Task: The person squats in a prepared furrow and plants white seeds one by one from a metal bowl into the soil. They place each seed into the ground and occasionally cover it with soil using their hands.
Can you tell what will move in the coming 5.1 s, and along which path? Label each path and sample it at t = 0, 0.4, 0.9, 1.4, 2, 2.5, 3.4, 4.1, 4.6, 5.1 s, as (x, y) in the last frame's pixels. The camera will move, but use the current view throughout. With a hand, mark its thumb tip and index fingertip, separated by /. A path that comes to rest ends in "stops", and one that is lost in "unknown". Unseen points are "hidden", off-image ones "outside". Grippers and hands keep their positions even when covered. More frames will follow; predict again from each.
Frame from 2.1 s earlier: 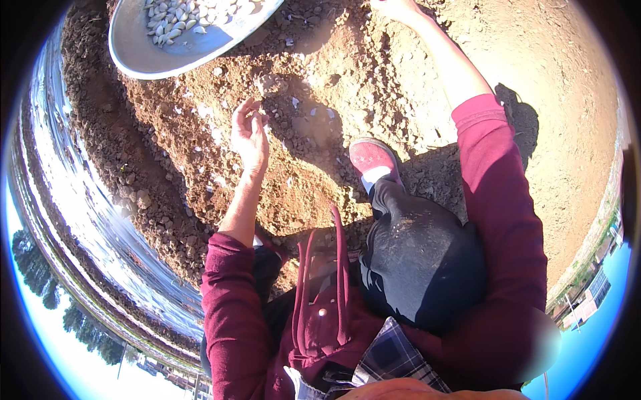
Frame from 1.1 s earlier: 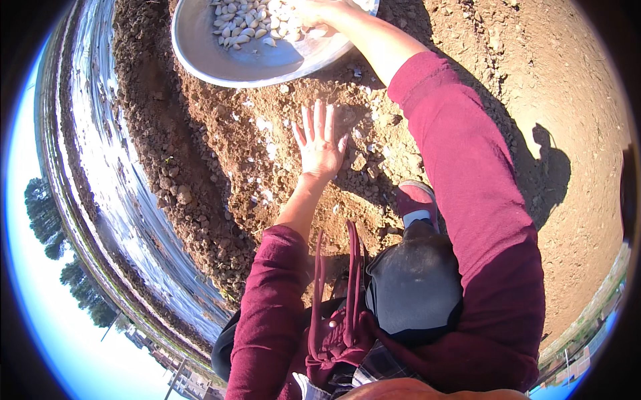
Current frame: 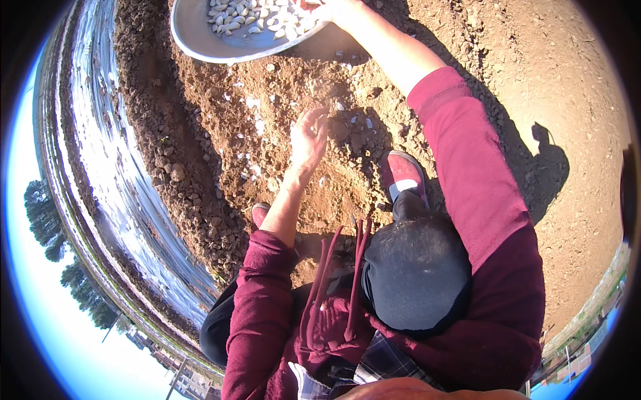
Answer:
handful of white garlic cloves: (309, 4) hidden hidden hidden (335, 179) (339, 178) (343, 169) (344, 163) (339, 162) (340, 168)
left hand: (323, 118)/(325, 109) (329, 130)/(335, 124) (315, 133)/(333, 127) (338, 175)/(344, 166) (332, 162)/(345, 160) (330, 160)/(343, 157) (336, 150)/(351, 152) (336, 143)/(352, 147) (331, 144)/(349, 143) (333, 149)/(348, 153)
right hand: (291, 9)/(285, 6) outside (310, 152)/(309, 143) (333, 193)/(326, 187) (327, 181)/(326, 172) (338, 159)/(341, 153) (407, 11)/(410, 8) (406, 2)/(407, 8) (408, 51)/(405, 41) (380, 41)/(379, 30)

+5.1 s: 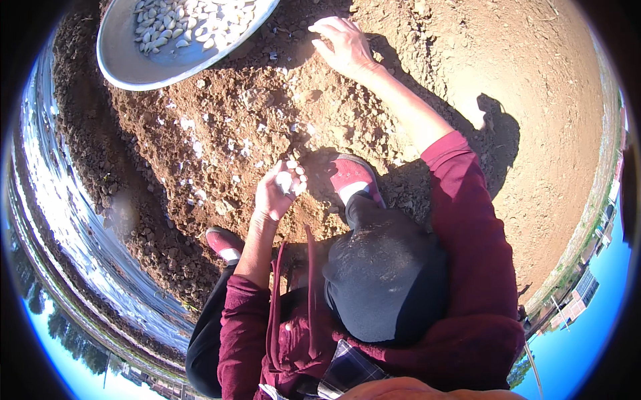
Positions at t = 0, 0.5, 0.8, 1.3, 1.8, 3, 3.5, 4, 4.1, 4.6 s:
handful of white garlic cloves: (286, 181) (282, 180) (296, 176) (302, 186) (291, 190) (189, 219) hidden hidden hidden (214, 208)
left hand: (276, 162)/(292, 164) (276, 154)/(285, 167) (290, 151)/(295, 164) (294, 164)/(302, 173) (285, 168)/(290, 180) (160, 202)/(175, 206) unknown
right hand: (317, 39)/(315, 27) (342, 44)/(342, 33) (316, 94)/(315, 83) (395, 26)/(399, 21) (394, 107)/(396, 96) (427, 233)/(425, 210) (556, 213)/(550, 169) (441, 236)/(436, 203) (428, 245)/(420, 210) (369, 104)/(364, 85)

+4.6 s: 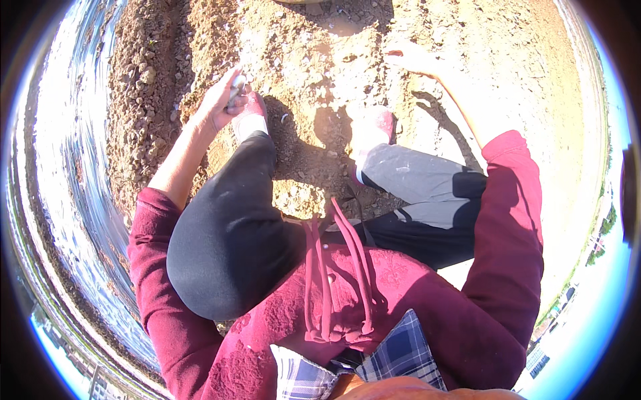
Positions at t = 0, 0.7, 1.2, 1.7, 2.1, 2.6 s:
handful of white garlic cloves: (236, 93) (276, 124) (274, 121) (273, 117) (276, 114) (262, 139)
left hand: (237, 68)/(243, 81) (277, 97)/(281, 114) (275, 97)/(283, 112) (273, 91)/(280, 106) (276, 88)/(282, 102) (260, 109)/(262, 125)
right hand: (385, 61)/(383, 53) (356, 20)/(365, 13) (342, 40)/(354, 30) (332, 80)/(339, 63) (320, 149)/(319, 130) (309, 132)/(306, 121)

